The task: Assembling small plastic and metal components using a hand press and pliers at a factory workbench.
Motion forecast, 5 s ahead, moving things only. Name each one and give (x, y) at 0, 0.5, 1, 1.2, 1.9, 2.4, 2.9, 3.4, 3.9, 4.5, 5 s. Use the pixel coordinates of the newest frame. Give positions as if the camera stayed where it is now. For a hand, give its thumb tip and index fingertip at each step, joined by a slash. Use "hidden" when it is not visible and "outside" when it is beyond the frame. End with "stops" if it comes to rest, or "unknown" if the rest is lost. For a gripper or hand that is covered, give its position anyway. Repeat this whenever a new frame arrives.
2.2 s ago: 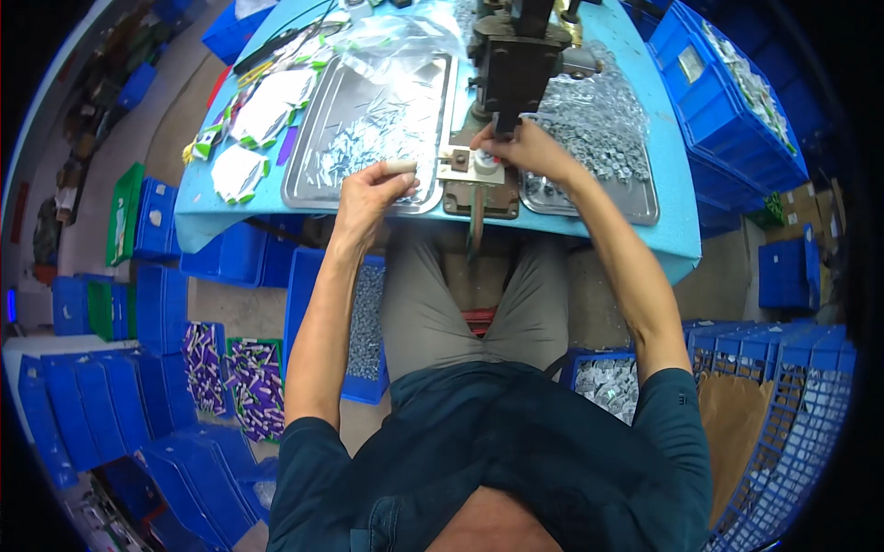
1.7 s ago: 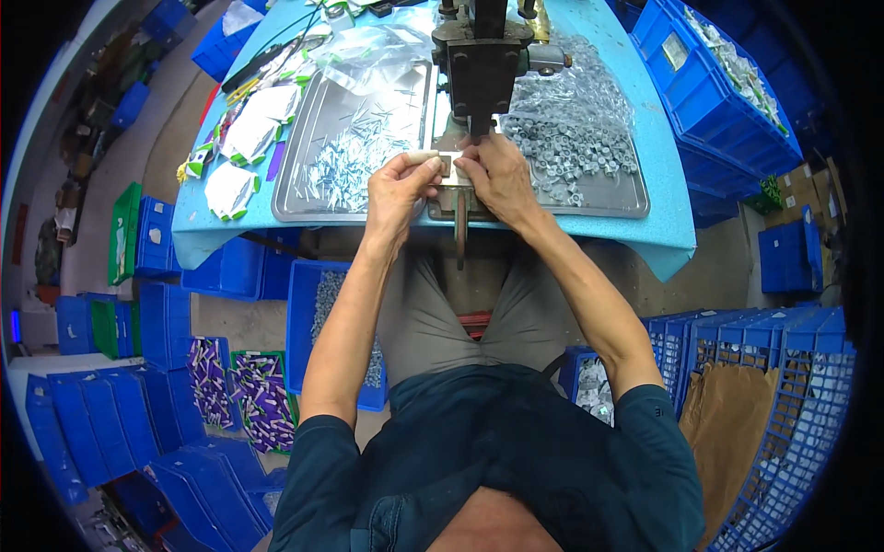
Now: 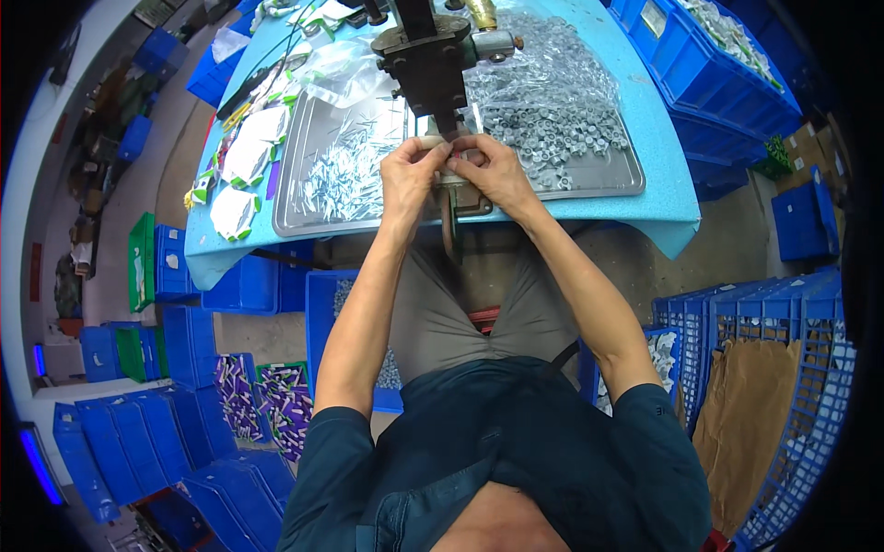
cream rubber finger cot: (430, 142) (445, 137) (434, 141) (396, 157) (371, 168) (357, 174) (401, 167) (417, 146) (429, 143) (427, 143) (434, 144)
left hand: (446, 147)/(445, 146) (457, 150)/(449, 148) (459, 148)/(450, 148) (413, 168)/(407, 167) (375, 196)/(371, 191) (367, 183)/(367, 177) (410, 178)/(410, 165) (431, 146)/(435, 150) (444, 146)/(442, 148) (442, 145)/(441, 146) (451, 147)/(444, 149)
right hand: (452, 164)/(455, 150) outside/(487, 11) outside (519, 39)/(519, 48) (460, 148)/(464, 143) (452, 152)/(461, 145) (450, 164)/(450, 150) (450, 164)/(451, 150) (450, 166)/(452, 150) (450, 166)/(452, 150) (457, 163)/(451, 150)

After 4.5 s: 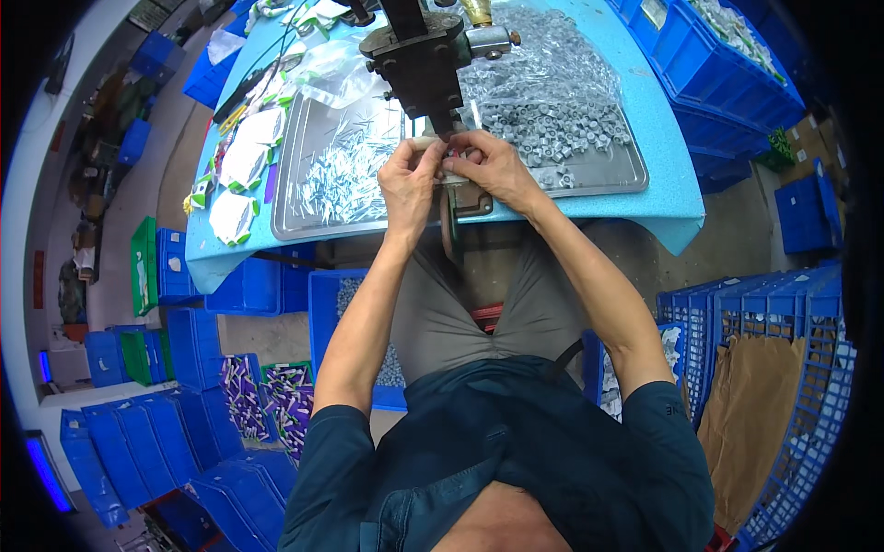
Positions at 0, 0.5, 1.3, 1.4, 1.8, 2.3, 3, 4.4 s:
cream rubber finger cot: (424, 142) (431, 143) (408, 153) (430, 147) (360, 190) (383, 178) (420, 160) (432, 146)
left hand: (440, 144)/(439, 145) (449, 146)/(442, 148) (454, 146)/(445, 148) (437, 153)/(431, 154) (366, 206)/(363, 192) (382, 190)/(377, 182) (431, 171)/(423, 166) (444, 153)/(445, 151)
right hand: (448, 165)/(450, 149) (455, 162)/(449, 149) outside (520, 11)/(532, 24) (569, 172)/(573, 158) (451, 153)/(459, 145) (450, 161)/(448, 147) (452, 164)/(454, 140)

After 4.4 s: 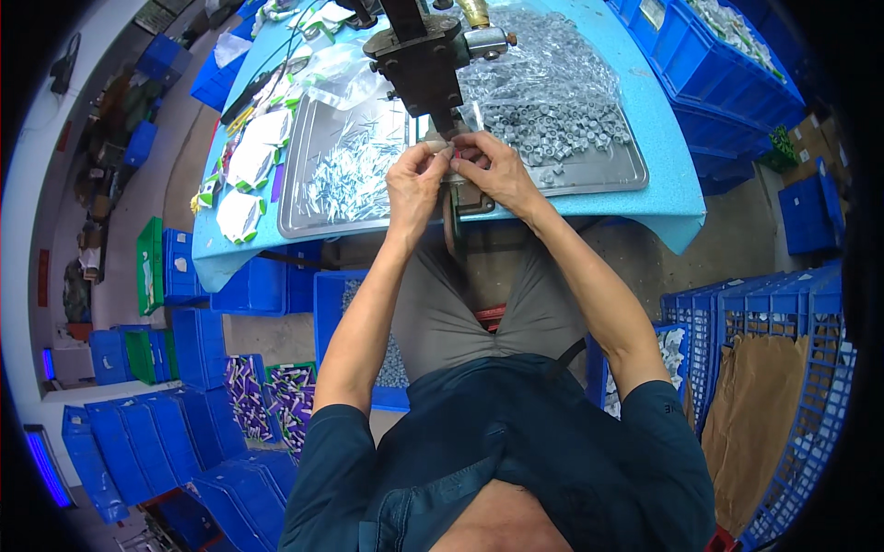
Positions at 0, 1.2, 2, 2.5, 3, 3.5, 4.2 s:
cream rubber finger cot: (435, 146) (424, 153) (391, 163) (374, 168) (418, 195) (449, 195) (451, 206)
left hand: (446, 152)/(448, 151) (423, 163)/(417, 170) (390, 181)/(386, 173) (379, 176)/(378, 173) (422, 223)/(435, 196) (390, 229)/(391, 201) (420, 222)/(424, 208)
right hand: (455, 163)/(456, 140) outside (457, 156)/(453, 145) (453, 157)/(447, 145) (438, 190)/(430, 179) (471, 192)/(466, 183) (467, 207)/(467, 192)

